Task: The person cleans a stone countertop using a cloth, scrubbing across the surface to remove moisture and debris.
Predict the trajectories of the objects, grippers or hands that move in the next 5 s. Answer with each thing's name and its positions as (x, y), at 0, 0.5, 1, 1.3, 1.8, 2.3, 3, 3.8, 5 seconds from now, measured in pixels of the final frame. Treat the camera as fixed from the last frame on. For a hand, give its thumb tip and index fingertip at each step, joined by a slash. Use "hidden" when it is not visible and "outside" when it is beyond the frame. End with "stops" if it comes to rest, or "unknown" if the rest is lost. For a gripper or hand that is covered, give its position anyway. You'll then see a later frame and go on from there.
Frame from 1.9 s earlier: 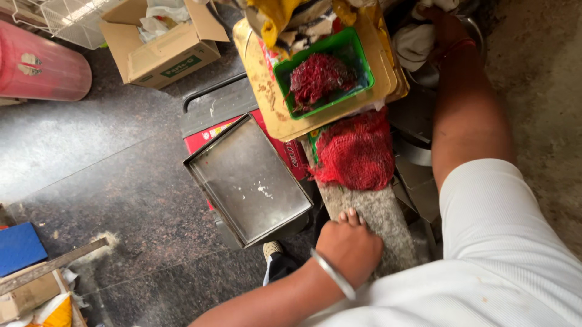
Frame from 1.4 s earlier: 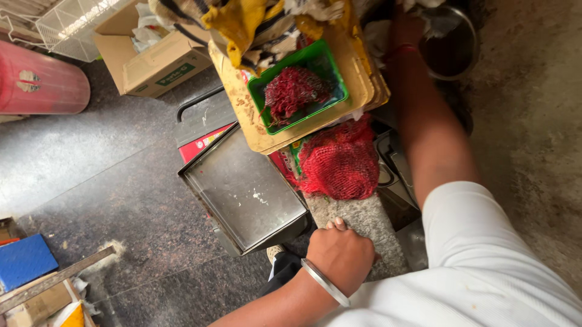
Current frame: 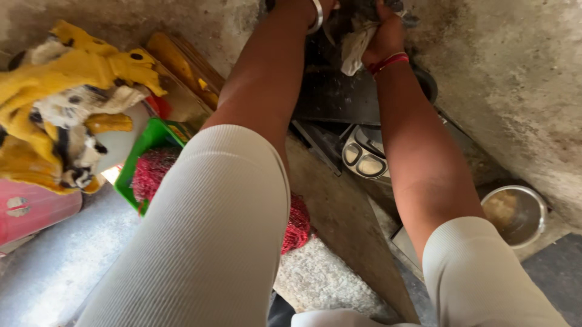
grey and white frayed cloth: (362, 38) (352, 32) (344, 21) outside (369, 3) (355, 22) (362, 1) outside outside
right hand: (381, 5)/outside (362, 9)/(358, 3) (351, 4)/outside outside outside (386, 1)/outside outside outside outside

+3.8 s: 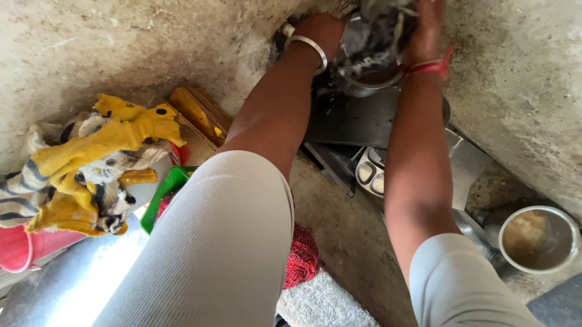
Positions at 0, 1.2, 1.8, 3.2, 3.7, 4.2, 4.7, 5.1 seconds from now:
grey and white frayed cloth: (386, 25) (359, 35) (359, 36) (344, 61) (363, 34) (331, 29) (371, 41) (354, 27)
left hand: (325, 40)/(329, 33) (325, 38)/(334, 33) (328, 38)/(333, 34) (329, 39)/(331, 35) (313, 64)/(307, 62) (295, 56)/(287, 55) (297, 54)/(285, 54) (301, 56)/(284, 56)
right hand: (435, 3)/outside (376, 22)/(373, 13) (389, 25)/(385, 22) (361, 32)/(354, 33) (404, 11)/(398, 8) (338, 23)/(342, 8) (364, 36)/(385, 2) (360, 41)/(356, 30)

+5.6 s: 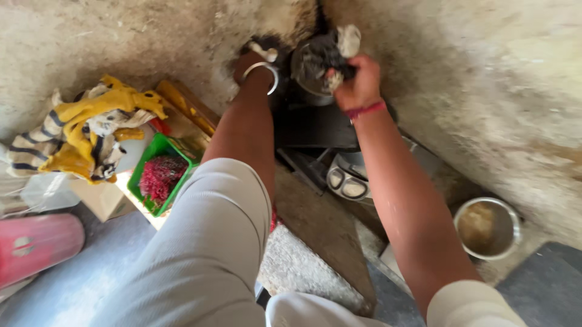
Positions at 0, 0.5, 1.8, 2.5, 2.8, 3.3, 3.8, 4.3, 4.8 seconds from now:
grey and white frayed cloth: (329, 56) (364, 147) (321, 262) outside outside (344, 325) outside outside outside
left hand: (272, 61)/(257, 61) (338, 107)/(355, 115) (285, 262)/(306, 237) outside/(277, 285) (304, 280)/(298, 246) outside outside outside outside
right hand: (353, 55)/(344, 44) (384, 127)/(367, 120) (348, 290)/(358, 261) outside outside (377, 290)/(388, 276) outside outside outside

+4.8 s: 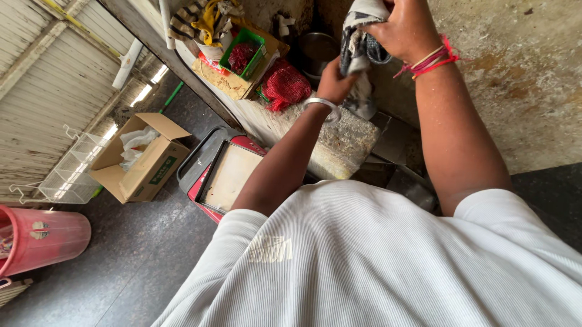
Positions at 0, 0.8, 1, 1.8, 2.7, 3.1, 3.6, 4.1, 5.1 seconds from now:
grey and white frayed cloth: (362, 41) (372, 50) (363, 50) (372, 85) (363, 72) (364, 52) (362, 67) (358, 62) (360, 66)
left hand: (361, 72)/(358, 58) (361, 43)/(344, 2) (349, 46)/(372, 54) (373, 89)/(384, 92) (364, 74)/(356, 49) (361, 70)/(355, 57) (358, 84)/(350, 75) (349, 72)/(348, 63) (352, 48)/(346, 49)
right hand: (360, 24)/(368, 3) (371, 50)/(370, 24) (380, 33)/(371, 18) (382, 95)/(389, 47) (367, 75)/(365, 72) (369, 64)/(380, 21) (358, 76)/(363, 56) (355, 73)/(359, 63) (357, 77)/(363, 71)

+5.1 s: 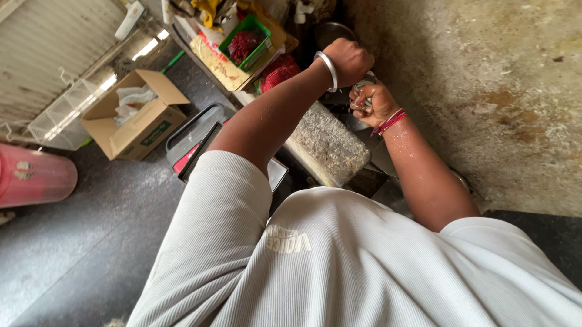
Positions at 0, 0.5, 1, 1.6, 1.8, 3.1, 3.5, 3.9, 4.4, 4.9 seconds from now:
grey and white frayed cloth: (366, 88) (290, 115) outside outside outside outside outside outside outside outside
left hand: (362, 65)/(355, 64) (278, 128)/(273, 101) outside outside outside outside outside outside outside outside
right hand: (359, 100)/(367, 95) (301, 131)/(287, 111) outside outside outside outside unknown

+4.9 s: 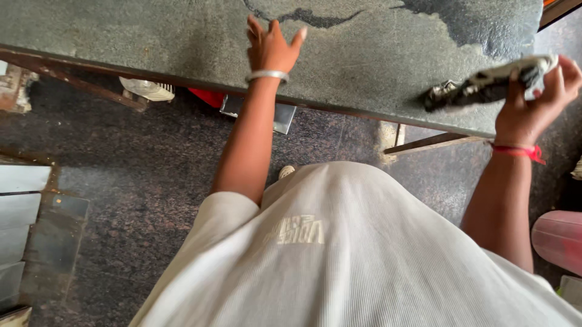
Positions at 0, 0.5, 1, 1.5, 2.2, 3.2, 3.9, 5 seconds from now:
grey and white frayed cloth: (491, 84) (430, 86) (415, 77) (427, 90) (401, 79) (454, 12) (406, 55) (284, 39)
left hand: (303, 30)/(273, 15) (393, 108)/(395, 78) (366, 33)/(373, 28) (406, 67)/(410, 99) (403, 58)/(388, 82) outside (352, 43)/(347, 49) (238, 30)/(248, 33)
right hand: (517, 87)/(537, 67) (436, 94)/(448, 61) (470, 77)/(483, 70) (448, 54)/(447, 50) (427, 63)/(422, 66) (581, 40)/outside (489, 31)/(510, 21) (265, 70)/(268, 40)

